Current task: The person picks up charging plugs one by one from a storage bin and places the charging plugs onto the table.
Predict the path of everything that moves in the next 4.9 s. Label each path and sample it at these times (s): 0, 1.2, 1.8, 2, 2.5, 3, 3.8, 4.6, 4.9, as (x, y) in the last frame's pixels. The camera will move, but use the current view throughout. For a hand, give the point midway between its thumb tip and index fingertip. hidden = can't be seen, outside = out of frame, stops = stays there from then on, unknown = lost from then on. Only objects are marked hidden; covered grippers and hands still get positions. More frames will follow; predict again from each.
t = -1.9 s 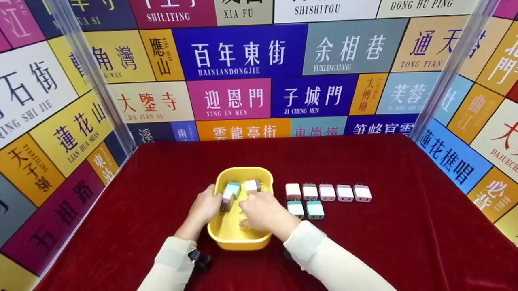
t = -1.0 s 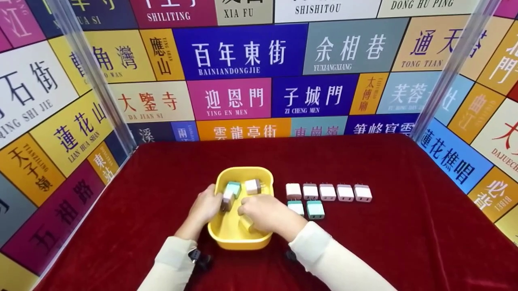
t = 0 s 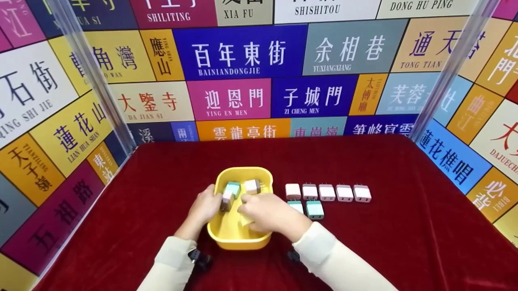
yellow charging plug: (246, 220) (275, 209) (298, 209) (304, 207) (319, 206) (335, 206) stops
right hand: (253, 217) (275, 206) (298, 204) (301, 204) (319, 205) (335, 204) (334, 206) stops

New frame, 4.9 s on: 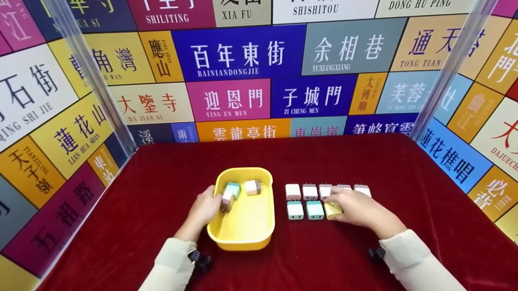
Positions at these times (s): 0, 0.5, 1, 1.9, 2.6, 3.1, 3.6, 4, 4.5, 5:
right hand: (332, 208) (332, 207) (333, 207) (337, 202) (327, 200) (298, 192) (270, 187) (250, 197) (234, 200) (233, 202)

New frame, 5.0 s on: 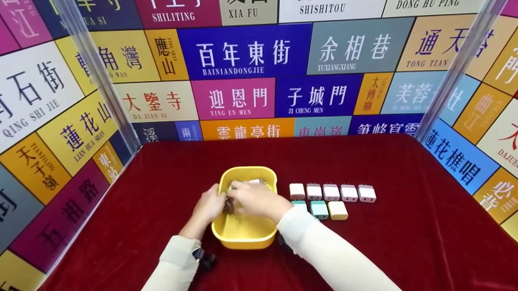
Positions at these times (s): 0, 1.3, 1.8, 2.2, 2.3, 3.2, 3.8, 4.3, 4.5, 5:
pink charging plug: (231, 205) (245, 212) (246, 213) (246, 218) (246, 219) (257, 219) (265, 212) (278, 209) (284, 209) (300, 215)
right hand: (238, 200) (249, 204) (250, 210) (248, 215) (249, 215) (260, 216) (264, 210) (278, 207) (284, 207) (299, 211)

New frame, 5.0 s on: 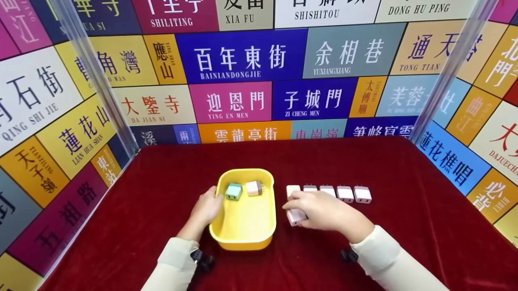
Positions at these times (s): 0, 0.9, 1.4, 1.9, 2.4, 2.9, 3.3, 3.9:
pink charging plug: (296, 216) (333, 210) (351, 201) (356, 205) (353, 210) stops
right hand: (296, 212) (331, 207) (350, 198) (355, 202) (352, 207) stops

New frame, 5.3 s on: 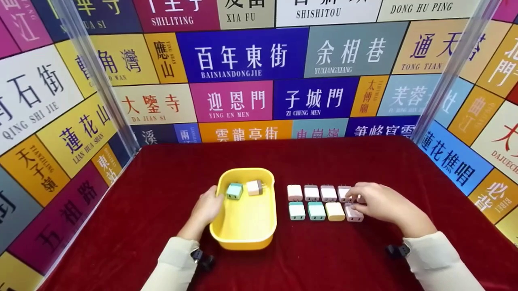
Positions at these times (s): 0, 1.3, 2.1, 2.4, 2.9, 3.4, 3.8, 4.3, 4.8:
right hand: (355, 200) (315, 178) (254, 184) (252, 184) (256, 184) (253, 186) (253, 189) (256, 190) (255, 196)

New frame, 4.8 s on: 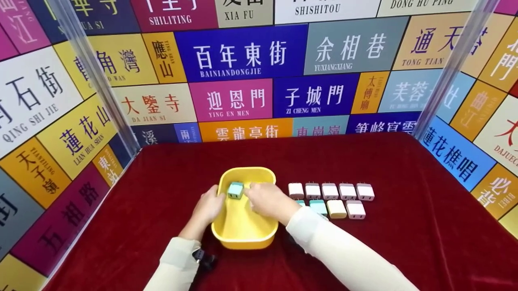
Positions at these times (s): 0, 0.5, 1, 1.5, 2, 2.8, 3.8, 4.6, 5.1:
pink charging plug: hidden hidden hidden (252, 217) (256, 206) (284, 200) (318, 205) (350, 201) (369, 196)
right hand: (256, 195) (256, 206) (258, 211) (257, 213) (258, 204) (282, 196) (318, 200) (348, 198) (366, 191)

